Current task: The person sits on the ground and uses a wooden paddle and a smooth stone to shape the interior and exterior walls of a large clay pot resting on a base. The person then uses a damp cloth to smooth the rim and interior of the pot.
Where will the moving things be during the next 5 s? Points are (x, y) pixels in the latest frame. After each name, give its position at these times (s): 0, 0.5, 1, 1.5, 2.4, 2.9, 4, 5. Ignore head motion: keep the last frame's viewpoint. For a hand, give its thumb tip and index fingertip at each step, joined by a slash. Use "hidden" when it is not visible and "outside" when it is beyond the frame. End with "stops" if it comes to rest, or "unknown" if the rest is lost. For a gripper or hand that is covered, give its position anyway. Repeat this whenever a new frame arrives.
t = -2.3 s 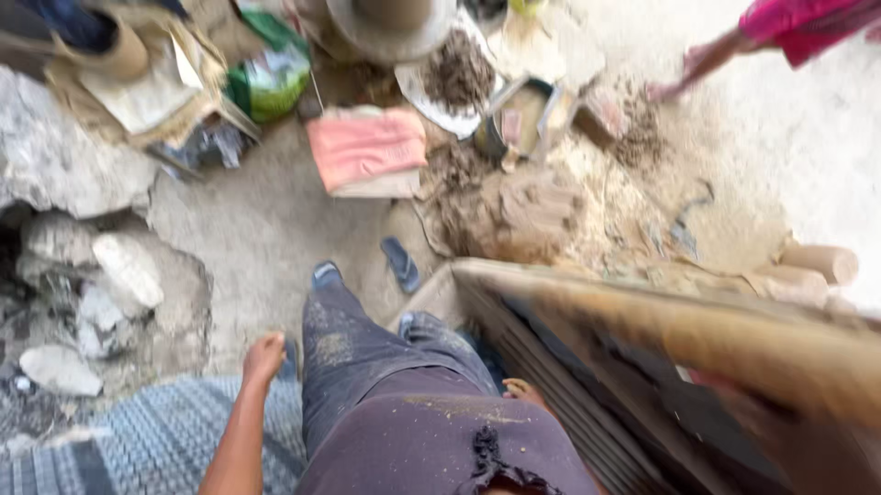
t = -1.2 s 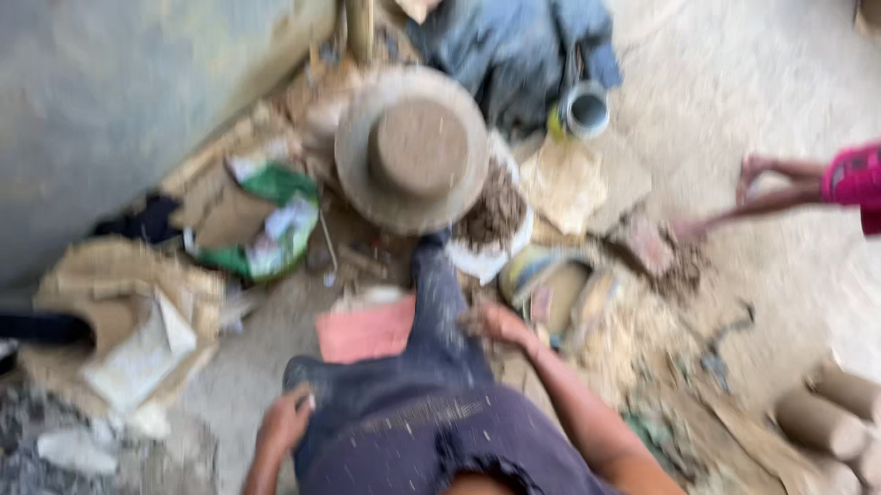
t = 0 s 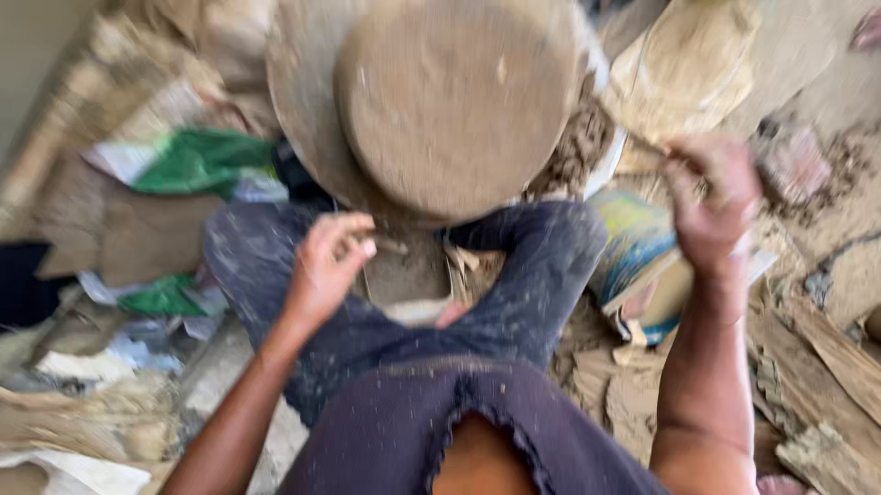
small trimming knife: (388, 245) (388, 245) hidden hidden (475, 257) (520, 221) (559, 212) (541, 44)
left hand: (373, 258)/(370, 235) (357, 333)/(354, 319) (373, 223)/(374, 215) (362, 211)/(365, 197) (454, 294)/(451, 271) (500, 209)/(511, 178) (501, 73)/(489, 75) (492, 37)/(483, 26)
right hand: (666, 161)/(671, 146) (595, 361)/(595, 353) (602, 227)/(594, 221) (584, 170)/(581, 150) (551, 235)/(541, 218) (530, 190)/(514, 192) (570, 193)/(553, 197) (571, 27)/(566, 33)

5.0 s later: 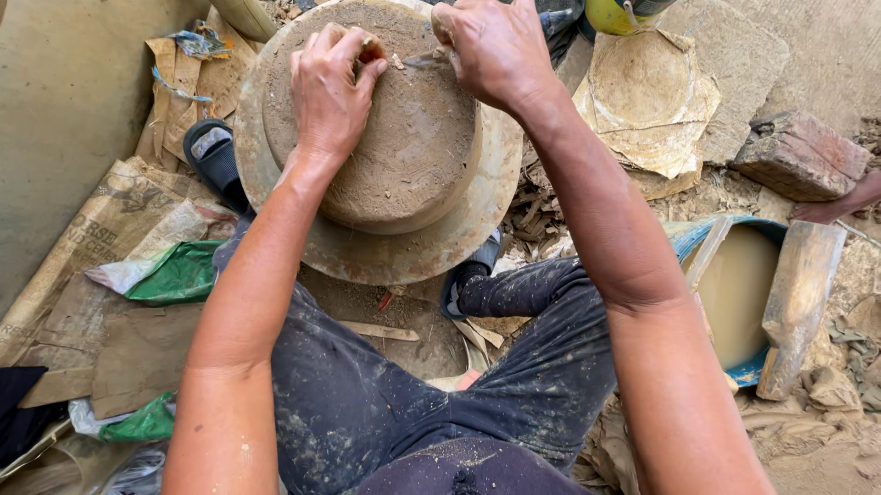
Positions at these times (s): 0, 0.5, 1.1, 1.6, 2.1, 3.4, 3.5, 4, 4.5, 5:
round potter's wheel: (379, 253) (379, 253) (379, 253) (379, 253) (379, 253) (402, 259) (402, 259) (421, 255) (397, 250) (426, 249)
small trimming knife: (434, 58) (441, 47) (500, 81) (561, 134) (568, 127) (482, 112) (480, 115) (474, 161) (476, 97) (477, 128)
left hand: (386, 64)/(374, 56) (361, 30)/(349, 23) (375, 90)/(364, 82) (350, 26)/(352, 31) (400, 31)/(407, 28) (426, 226)/(411, 135) (432, 224)/(412, 134) (466, 189)/(413, 115) (414, 231)/(414, 135) (458, 192)/(418, 114)
right hand: (455, 36)/(455, 44) (454, 37)/(462, 44) (509, 75)/(516, 80) (560, 135)/(566, 137) (570, 131)/(574, 135) (486, 111)/(484, 102) (485, 116)/(481, 115) (476, 161)/(480, 161) (482, 113)/(483, 100) (482, 143)/(489, 123)

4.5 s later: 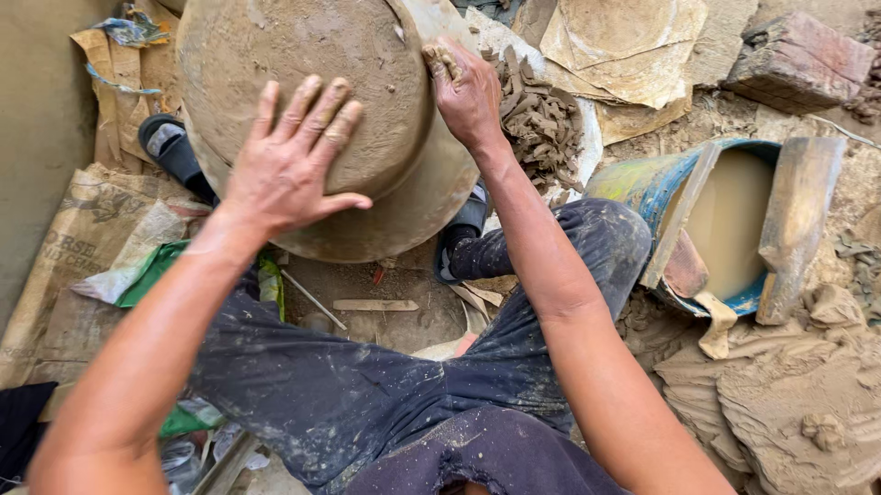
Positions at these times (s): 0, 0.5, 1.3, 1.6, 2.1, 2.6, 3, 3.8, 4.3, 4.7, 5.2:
upside-down clay pot: (306, 85) (308, 83) (300, 89) (302, 87) (305, 103) (306, 97) (305, 102) (314, 93) (308, 82) (315, 90) (321, 98)
round potter's wheel: (372, 227) (402, 219) (384, 226) (395, 223) (420, 221) (400, 222) (414, 222) (389, 227) (397, 219) (396, 224) (297, 236)
small trimming knife: (424, 51) (430, 85) (421, 62) (423, 73) (431, 127) (417, 67) (429, 93) (425, 53) (429, 66) (434, 107) (435, 143)
left hand: (372, 207)/(354, 104) (414, 159)/(356, 80) (375, 210)/(353, 114) (405, 176)/(358, 95) (436, 126)/(357, 74) (399, 194)/(359, 106) (426, 161)/(364, 91) (374, 219)/(336, 106) (404, 180)/(344, 100) (416, 170)/(343, 95) (440, 170)/(342, 88)
right hand: (432, 68)/(432, 54) (439, 101)/(443, 78) (435, 76)/(436, 49) (431, 89)/(432, 71) (438, 129)/(432, 131) (432, 70)/(424, 54) (436, 99)/(431, 87) (441, 61)/(435, 44) (439, 81)/(441, 61) (442, 121)/(446, 101) (441, 144)/(451, 124)

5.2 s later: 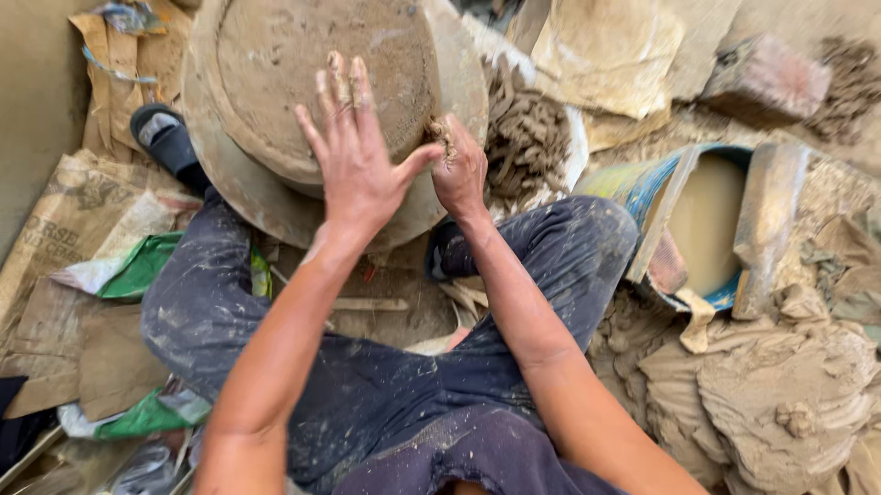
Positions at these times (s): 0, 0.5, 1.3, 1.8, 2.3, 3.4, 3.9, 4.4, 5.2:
round potter's wheel: (296, 213) (377, 210) (380, 212) (397, 205) (438, 185) (374, 214) (366, 213) stops
small trimming knife: (435, 127) (443, 76) (414, 152) (639, 85) (674, 89) (660, 56) (687, 64) (735, 99) (705, 76)
short clay trimming: hidden hidden (379, 160) (452, 109) (536, 83) hidden hidden hidden hidden
long clay strip: hidden hidden hidden hidden hidden outside (384, 55) (549, 119) hidden
left hand: (442, 147)/(349, 62) (389, 182)/(348, 85) (421, 142)/(352, 66) (438, 103)/(437, 33) (502, 80)/(524, 48) outside (287, 5)/(299, 26) unknown
right hand: (441, 128)/(451, 108) (454, 85)/(442, 85) (424, 157)/(429, 138) (639, 74)/(625, 84) (691, 65)/(671, 81) (665, 45)/(656, 55) (697, 52)/(684, 66) (760, 86)/(739, 100) (724, 45)/(705, 66)

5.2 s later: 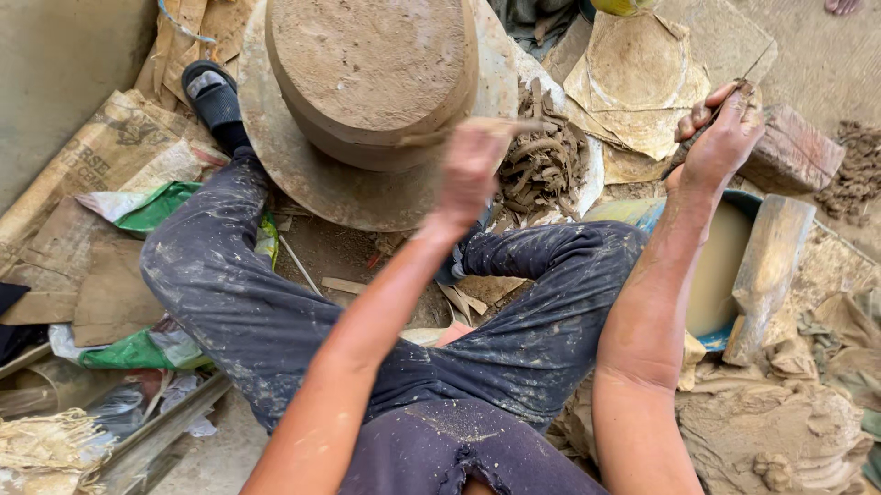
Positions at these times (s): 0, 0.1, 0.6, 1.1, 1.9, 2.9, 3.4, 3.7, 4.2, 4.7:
round potter's wheel: (374, 195) (374, 195) (369, 198) (391, 192) (300, 159) (313, 174) (302, 171) (323, 175) (314, 166) (340, 187)
small trimming knife: (716, 115) (711, 105) (533, 68) (468, 51) (466, 73) (471, 86) (498, 54) (458, 107) (467, 56) (443, 108)
left hand: (494, 138)/(512, 118) (543, 156)/(559, 121) (292, 26)/outside (300, 53)/(262, 34) (355, 159)/(274, 130) (409, 137)/(276, 90) (377, 141)/(259, 84) (420, 133)/(300, 114) (392, 118)/(262, 75) (397, 149)/(321, 125)
right hand: (736, 90)/(717, 106) (732, 85)/(715, 101) (547, 74)/(536, 88) (480, 60)/(478, 49) (468, 80)/(476, 74) (476, 92)/(482, 90) (494, 60)/(498, 56) (466, 112)/(468, 95) (476, 71)/(482, 65) (467, 120)/(464, 108)

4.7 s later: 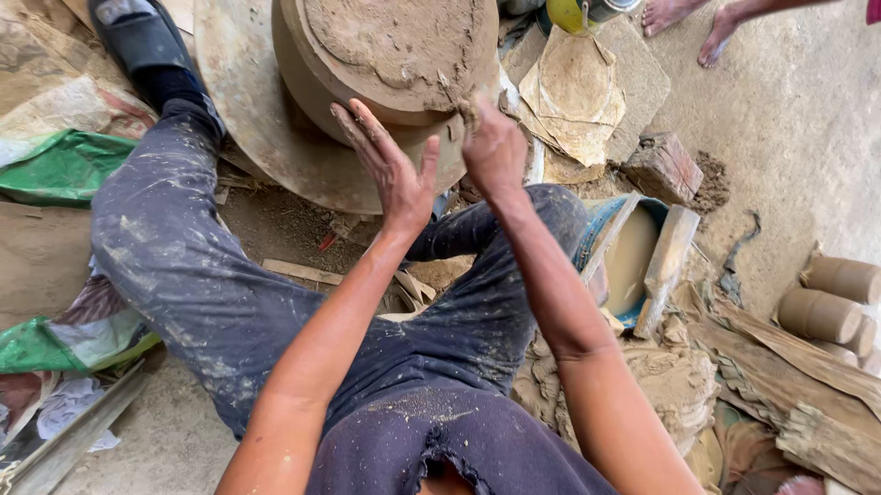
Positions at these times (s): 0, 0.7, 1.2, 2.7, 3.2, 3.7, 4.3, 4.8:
upside-down clay pot: (385, 48) (349, 78) (334, 56) (396, 1) (381, 18) (400, 9) (403, 33) (403, 33)
round potter's wheel: (324, 165) (323, 181) (320, 184) (381, 165) (370, 173) (391, 167) (369, 174) (369, 174)
small trimming knife: (457, 99) (461, 191) hidden hidden hidden hidden hidden hidden
curled clay strip: hidden hidden hidden outside outside outside (531, 93) (506, 140)
left hand: (434, 137)/(349, 100) (266, 158)/(236, 176) (264, 162)/(241, 167) (402, 44)/outside (383, 115)/outside (438, 89)/outside (576, 138)/(578, 89) outside
right hand: (480, 114)/(477, 102) (467, 184)/(464, 183) (475, 116)/(491, 95) outside outside (525, 20)/outside (558, 117)/(539, 99) (491, 153)/(503, 146)

